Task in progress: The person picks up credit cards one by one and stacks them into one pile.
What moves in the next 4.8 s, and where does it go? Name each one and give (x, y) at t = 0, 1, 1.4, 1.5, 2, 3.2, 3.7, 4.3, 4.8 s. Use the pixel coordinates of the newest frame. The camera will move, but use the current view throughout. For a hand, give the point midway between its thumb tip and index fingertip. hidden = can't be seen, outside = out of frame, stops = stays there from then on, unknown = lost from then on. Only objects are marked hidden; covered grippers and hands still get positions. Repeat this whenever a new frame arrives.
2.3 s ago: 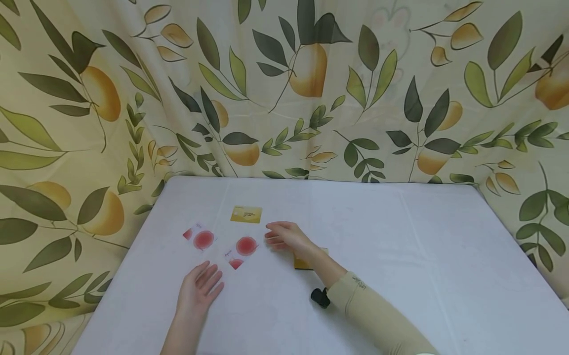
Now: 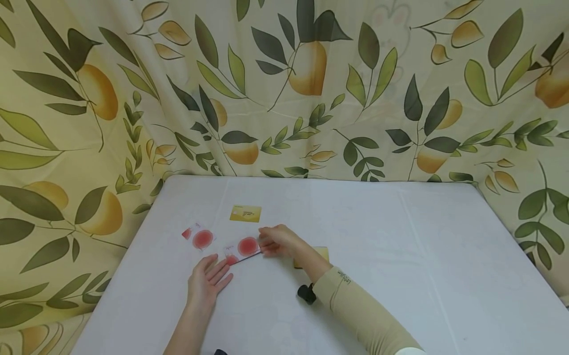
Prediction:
white card with red circle: (242, 250) (242, 248) (243, 248) (243, 248) (250, 243) (293, 241) (305, 245) (311, 253) (311, 256)
left hand: (226, 255) (233, 252) (239, 252) (240, 252) (247, 249) (287, 244) (300, 249) (307, 255) (308, 259)
right hand: (269, 233) (268, 239) (267, 243) (268, 243) (277, 240) (319, 242) (331, 247) (338, 255) (337, 257)

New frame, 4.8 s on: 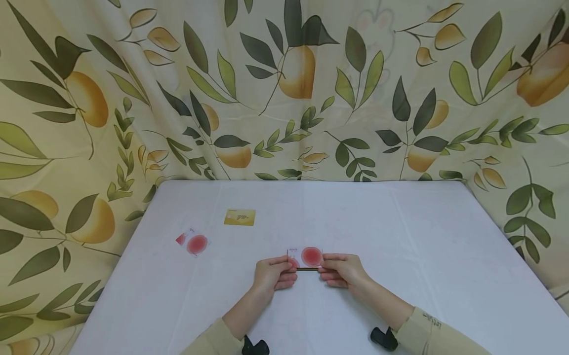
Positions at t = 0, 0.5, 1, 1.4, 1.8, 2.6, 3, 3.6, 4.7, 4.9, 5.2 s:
left hand: (302, 260) (303, 261) (303, 260) (302, 261) (302, 260) (292, 253) (264, 235) (228, 218) (224, 210) (226, 210) (230, 212)
right hand: (331, 258) (332, 259) (332, 259) (331, 260) (332, 261) (330, 254) (316, 231) (291, 223) (275, 211) (273, 211) (270, 214)

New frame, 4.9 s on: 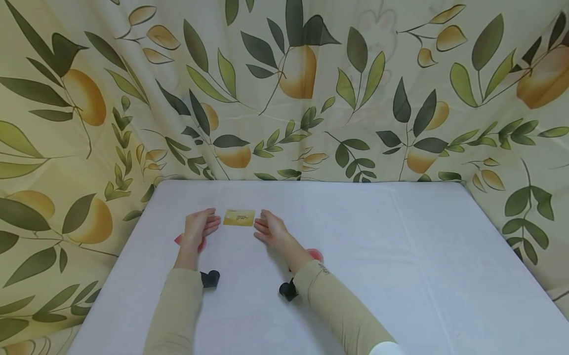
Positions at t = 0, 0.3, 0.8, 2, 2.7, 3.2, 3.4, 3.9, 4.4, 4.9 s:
gold VIP card: (239, 217) (239, 217) (240, 217) (244, 220) (247, 220) (246, 221) (247, 221) (250, 220) (253, 219) (262, 223)
left hand: (225, 210) (229, 212) (229, 213) (233, 213) (242, 219) (241, 221) (241, 221) (244, 222) (248, 222) (256, 226)
right hand: (272, 212) (269, 214) (270, 213) (271, 217) (271, 218) (274, 218) (273, 218) (273, 220) (278, 220) (287, 224)

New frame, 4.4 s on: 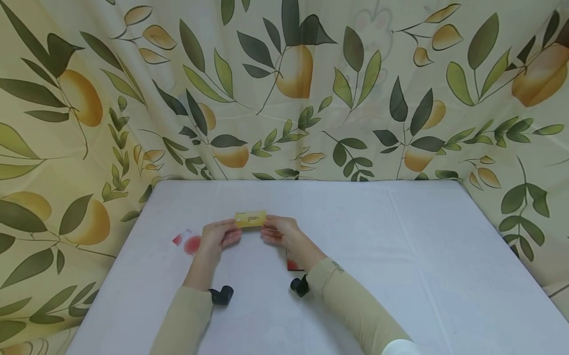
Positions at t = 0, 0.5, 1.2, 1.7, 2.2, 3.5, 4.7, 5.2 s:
gold VIP card: (251, 219) (260, 223) (281, 232) (291, 241) (301, 249) (304, 260) stops
left hand: (246, 222) (255, 226) (272, 237) (284, 244) (294, 251) (299, 262) stops
right hand: (276, 219) (285, 224) (306, 235) (317, 243) (326, 251) (329, 261) stops

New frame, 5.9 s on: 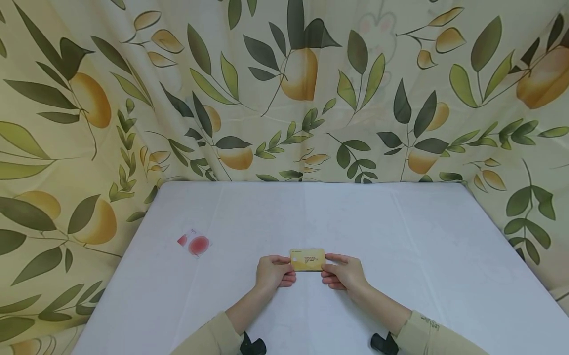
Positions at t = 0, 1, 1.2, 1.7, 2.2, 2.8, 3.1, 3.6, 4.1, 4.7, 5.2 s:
left hand: (303, 264) (239, 233) (221, 230) (189, 226) (178, 226) (183, 226) (186, 227) (189, 230) (190, 230) (188, 230) (192, 231)
right hand: (334, 261) (296, 247) (286, 246) (264, 242) (244, 236) (231, 243) (228, 243) unknown

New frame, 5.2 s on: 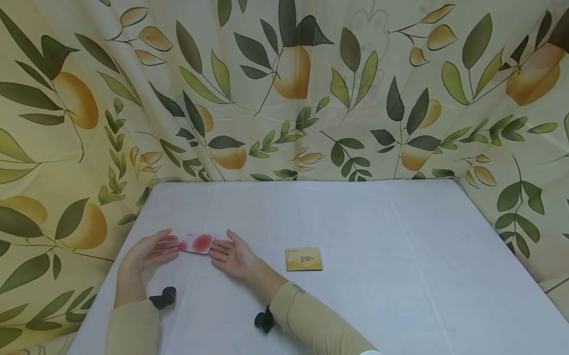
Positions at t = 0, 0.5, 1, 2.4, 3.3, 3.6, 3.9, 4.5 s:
white card with red circle: (196, 243) (201, 244) (208, 246) (235, 234) (265, 237) (275, 239) (285, 241) (297, 249)
left hand: (186, 233) (191, 237) (200, 242) (229, 238) (259, 242) (269, 243) (279, 245) (292, 250)
right hand: (231, 237) (234, 237) (237, 238) (261, 233) (291, 237) (302, 241) (311, 244) (323, 250)

